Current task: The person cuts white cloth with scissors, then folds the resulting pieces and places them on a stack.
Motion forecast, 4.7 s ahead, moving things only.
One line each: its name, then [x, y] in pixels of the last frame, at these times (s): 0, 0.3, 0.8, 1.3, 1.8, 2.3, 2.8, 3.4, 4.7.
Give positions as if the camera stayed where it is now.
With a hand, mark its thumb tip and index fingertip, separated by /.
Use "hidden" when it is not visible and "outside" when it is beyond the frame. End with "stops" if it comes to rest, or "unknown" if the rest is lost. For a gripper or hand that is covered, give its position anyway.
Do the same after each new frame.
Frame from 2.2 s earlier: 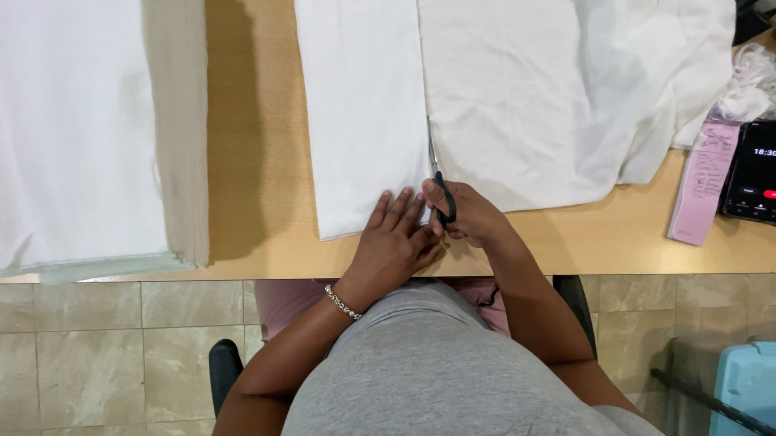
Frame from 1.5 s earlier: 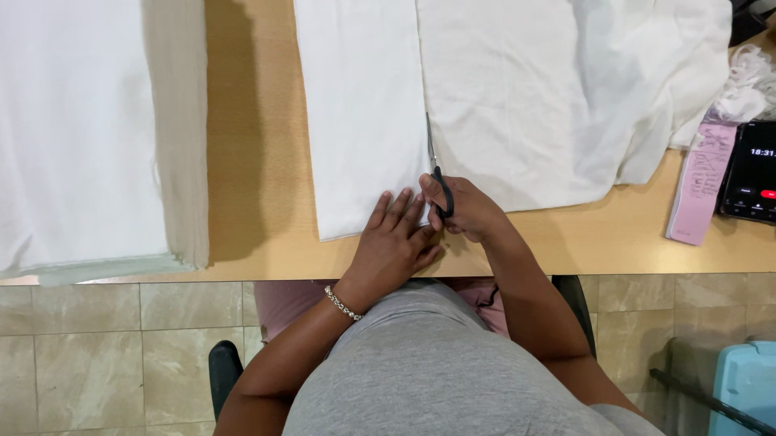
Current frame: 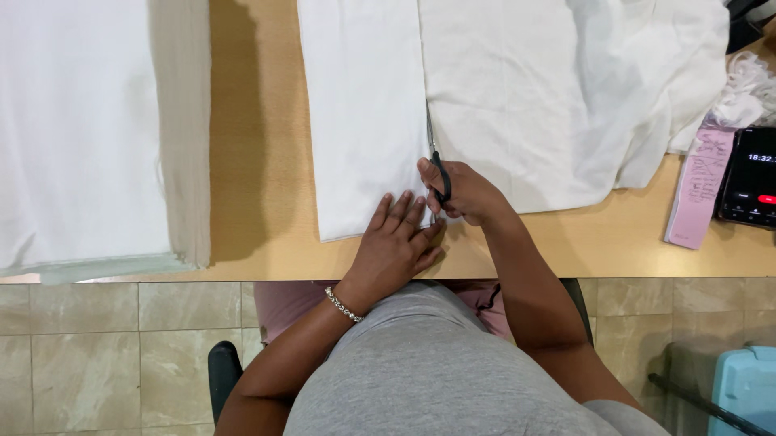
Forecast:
black-handled scissors: [435, 155] [434, 150] [437, 148] [433, 148] [434, 141] [433, 138] [432, 136] [431, 128] [431, 118]
left hand: [444, 244]/[444, 219] [444, 244]/[444, 220] [410, 200]/[424, 163] [427, 205]/[424, 159] stops
right hand: [417, 154]/[425, 186] [417, 150]/[425, 181] [421, 144]/[428, 178] [420, 143]/[422, 178] [421, 139]/[425, 176] [417, 133]/[423, 172] [414, 131]/[425, 170] [415, 122]/[422, 164] [414, 113]/[422, 152]

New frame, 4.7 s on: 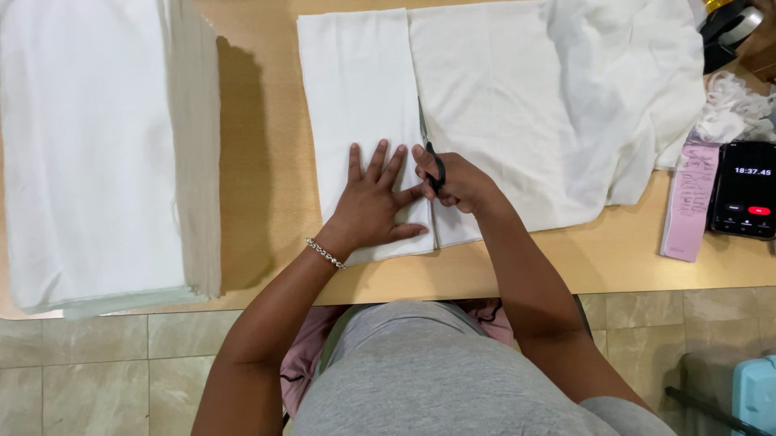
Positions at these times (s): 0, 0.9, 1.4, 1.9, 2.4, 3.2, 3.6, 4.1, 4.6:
black-handled scissors: [429, 145] [427, 139] [426, 135] [425, 129] [425, 123] [424, 119] [424, 116] stops
left hand: [430, 231]/[427, 188] [429, 232]/[428, 186] [429, 233]/[429, 186] [429, 232]/[431, 184] [427, 232]/[432, 185] [439, 224]/[428, 167] [449, 206]/[430, 151] stops
right hand: [413, 142]/[422, 177] [409, 137]/[422, 171] [408, 133]/[422, 168] [407, 128]/[420, 163] [405, 120]/[420, 155] [406, 114]/[420, 155] [403, 107]/[417, 151] [401, 113]/[417, 151] [398, 102]/[417, 145]

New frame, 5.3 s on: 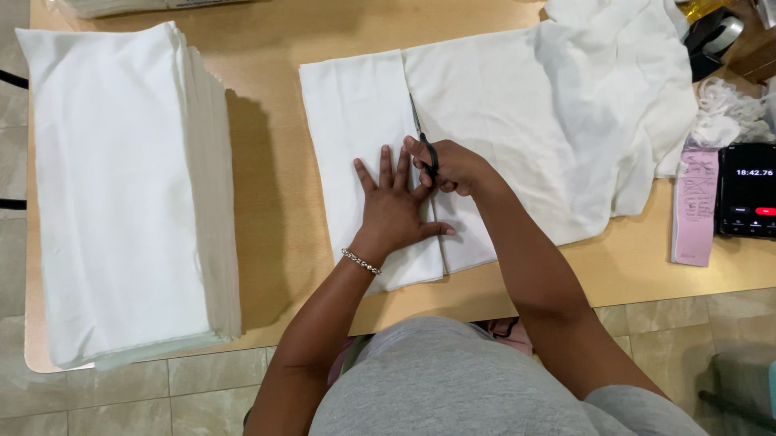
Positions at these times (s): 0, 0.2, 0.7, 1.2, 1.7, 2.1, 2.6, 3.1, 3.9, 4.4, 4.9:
black-handled scissors: [422, 136] [420, 129] [419, 123] [419, 119] [417, 115] [415, 112] [416, 108] [418, 109] [419, 99] [418, 98] [416, 92]
folded white cloth piece: [367, 170] [367, 170] [367, 170] [367, 170] [367, 170] [367, 170] [367, 170] [367, 170] [387, 145] stops
right hand: [403, 133]/[420, 168] [402, 128]/[417, 163] [398, 122]/[416, 157] [399, 118]/[415, 153] [397, 112]/[412, 148] [396, 112]/[412, 146] [395, 109]/[413, 143] [401, 106]/[415, 139] [403, 103]/[417, 133] [404, 103]/[417, 133] [400, 95]/[415, 126]

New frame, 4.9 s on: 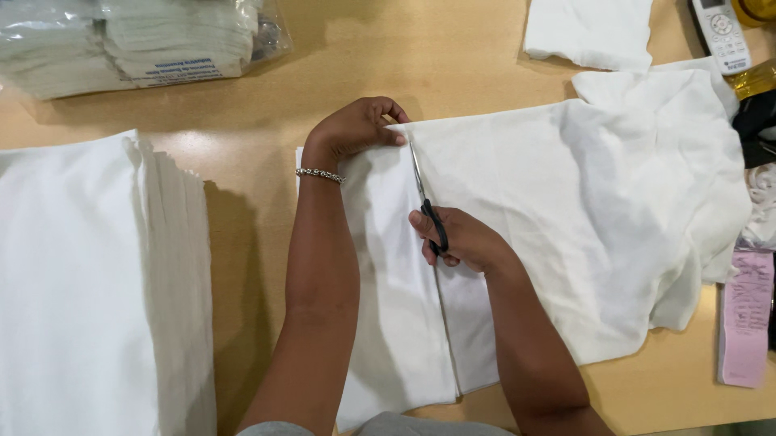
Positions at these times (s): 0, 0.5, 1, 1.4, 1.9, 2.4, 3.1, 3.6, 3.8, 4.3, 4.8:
black-handled scissors: [424, 201] [423, 197] [422, 193] [422, 189] [422, 187] [422, 185] stops
left hand: [402, 140]/[405, 121] [401, 141]/[404, 121] [402, 140]/[407, 119] [401, 139]/[407, 116] [405, 135]/[411, 113] [404, 128]/[410, 98] [412, 132]/[420, 98] [417, 141]/[429, 101] [414, 141]/[427, 100] [414, 148]/[431, 103] [414, 153]/[435, 105]
right hand: [406, 209]/[423, 236] [405, 209]/[419, 232] [402, 205]/[417, 225] [403, 205]/[417, 225] [406, 205]/[417, 219] stops

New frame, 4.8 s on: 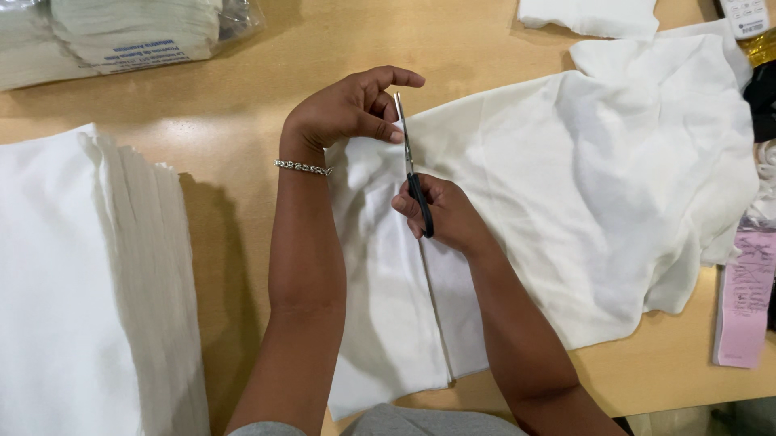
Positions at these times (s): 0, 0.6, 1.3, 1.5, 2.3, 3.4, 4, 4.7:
black-handled scissors: [410, 168] [416, 163] [490, 172] [556, 216] [454, 291] stops
large white cloth: [575, 203] [575, 203] [575, 203] [575, 203] [575, 203] [575, 203] [575, 203] [543, 217]
folded white cloth piece: [377, 254] [369, 254] [355, 258] [358, 251] [383, 332] [62, 360] [56, 318] [56, 318]
left hand: [400, 140]/[422, 87] [380, 116]/[385, 78] [266, 154]/[256, 136] [278, 149]/[266, 124] [366, 379]/[372, 375] outside outside [468, 285]/[468, 253]
right hand: [390, 198]/[406, 206] [392, 188]/[407, 200] [446, 245]/[466, 189] [528, 268]/[559, 242] [392, 316]/[398, 300] outside/[1, 176] [61, 84]/[101, 82] [495, 328]/[497, 316]

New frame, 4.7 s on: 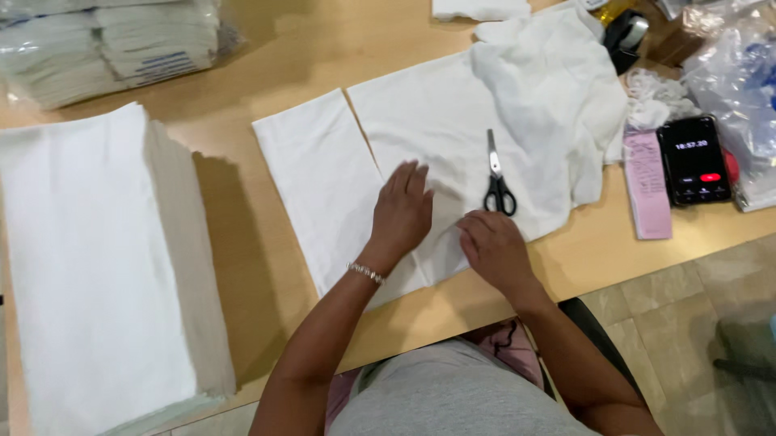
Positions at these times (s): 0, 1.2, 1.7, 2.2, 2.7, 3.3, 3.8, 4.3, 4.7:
large white cloth: [485, 151] [423, 179] [442, 168] [467, 172] [480, 171] [486, 164] [484, 158] stops
left hand: [429, 191]/[424, 166] [423, 191]/[394, 155] [424, 191]/[400, 148] [428, 201]/[401, 150] [355, 108]/[351, 84] [351, 97]/[344, 100] [407, 130]/[391, 99] [414, 127]/[391, 98] [406, 172]/[377, 144]
right hand: [460, 231]/[461, 222] [540, 132]/[577, 117] [578, 91]/[598, 74] [598, 79]/[601, 59] [590, 47]/[593, 44] [575, 44]/[566, 49] [398, 117]/[398, 88] [426, 113]/[440, 78] [537, 176]/[539, 161]

